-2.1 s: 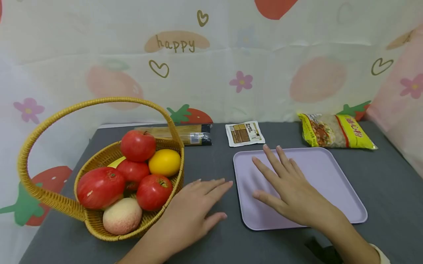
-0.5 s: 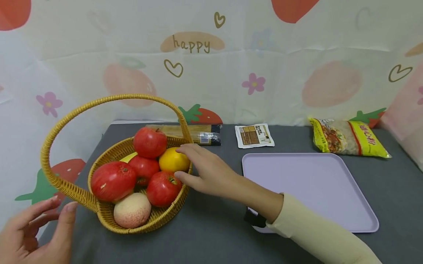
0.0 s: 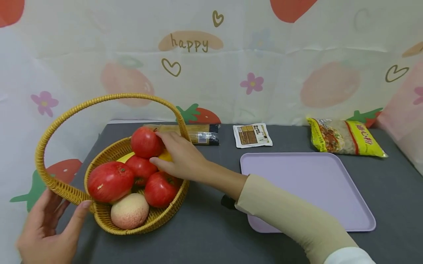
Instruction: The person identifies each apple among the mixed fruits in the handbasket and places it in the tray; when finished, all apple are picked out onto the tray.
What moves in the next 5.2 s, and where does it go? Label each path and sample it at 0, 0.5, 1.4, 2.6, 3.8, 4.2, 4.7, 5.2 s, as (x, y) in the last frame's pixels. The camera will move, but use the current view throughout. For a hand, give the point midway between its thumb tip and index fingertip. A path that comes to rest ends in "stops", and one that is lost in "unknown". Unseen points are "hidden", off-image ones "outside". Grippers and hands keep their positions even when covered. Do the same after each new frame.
red apple: (147, 142) (147, 142) (148, 141) (154, 150) (203, 154) (226, 156) (249, 160) (256, 160)
left hand: (81, 185) (95, 187) stops
right hand: (155, 146) (147, 138) (147, 139) (156, 154) (200, 159) (221, 160) (242, 163) (252, 163)

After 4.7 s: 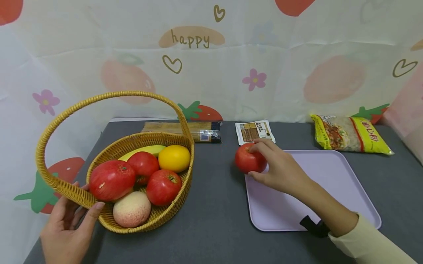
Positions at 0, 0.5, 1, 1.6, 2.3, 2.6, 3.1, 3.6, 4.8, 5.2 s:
red apple: (112, 180) (112, 180) (112, 180) (112, 180) (112, 180) (111, 180) (111, 180) (124, 179) (135, 183) (136, 188)
right hand: (245, 161) (255, 161) (251, 159) (199, 161) (121, 176) (106, 181) (101, 185) (118, 184) (130, 187) (130, 193)

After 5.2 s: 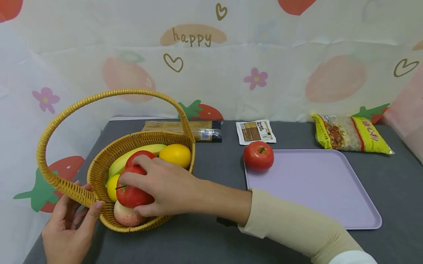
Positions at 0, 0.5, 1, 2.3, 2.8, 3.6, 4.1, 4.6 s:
red apple: (137, 187) (137, 192) (137, 195) (151, 194) (170, 193) (211, 175) (233, 165) (261, 156)
right hand: (131, 192) (134, 199) (134, 200) (151, 202) (167, 201) (206, 183) (228, 172) (253, 161)

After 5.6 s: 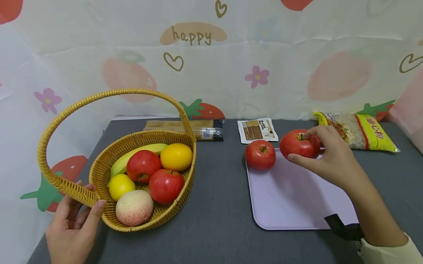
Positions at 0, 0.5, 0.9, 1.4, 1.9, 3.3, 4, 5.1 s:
red apple: (299, 146) (296, 154) (294, 157) (294, 157) (292, 155) stops
right hand: (288, 148) (285, 154) (284, 157) (283, 157) (283, 158) (241, 151) (179, 171) (150, 175)

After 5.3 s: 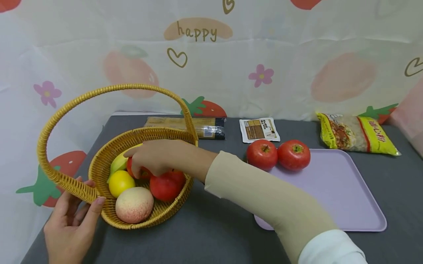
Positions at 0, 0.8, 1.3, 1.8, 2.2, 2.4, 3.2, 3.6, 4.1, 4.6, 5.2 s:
red apple: (143, 164) (143, 165) (141, 159) (141, 161) (140, 160) (139, 163) (140, 173) (148, 176) (153, 177) (163, 175) (183, 164)
right hand: (151, 172) (146, 171) (135, 162) (133, 162) (134, 162) (133, 164) (137, 175) (145, 178) (151, 179) (161, 176) (180, 166)

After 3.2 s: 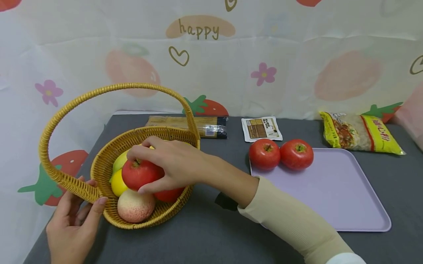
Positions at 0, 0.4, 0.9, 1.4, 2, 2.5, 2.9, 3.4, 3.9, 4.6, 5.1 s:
red apple: (142, 173) (150, 176) (155, 176) (165, 174) (185, 164) (204, 163) (219, 159) (239, 154) (259, 148) (293, 142) (326, 139)
right hand: (138, 174) (147, 177) (153, 179) (163, 176) (182, 166) (200, 164) (214, 161) (234, 156) (252, 150) (284, 141) (313, 137)

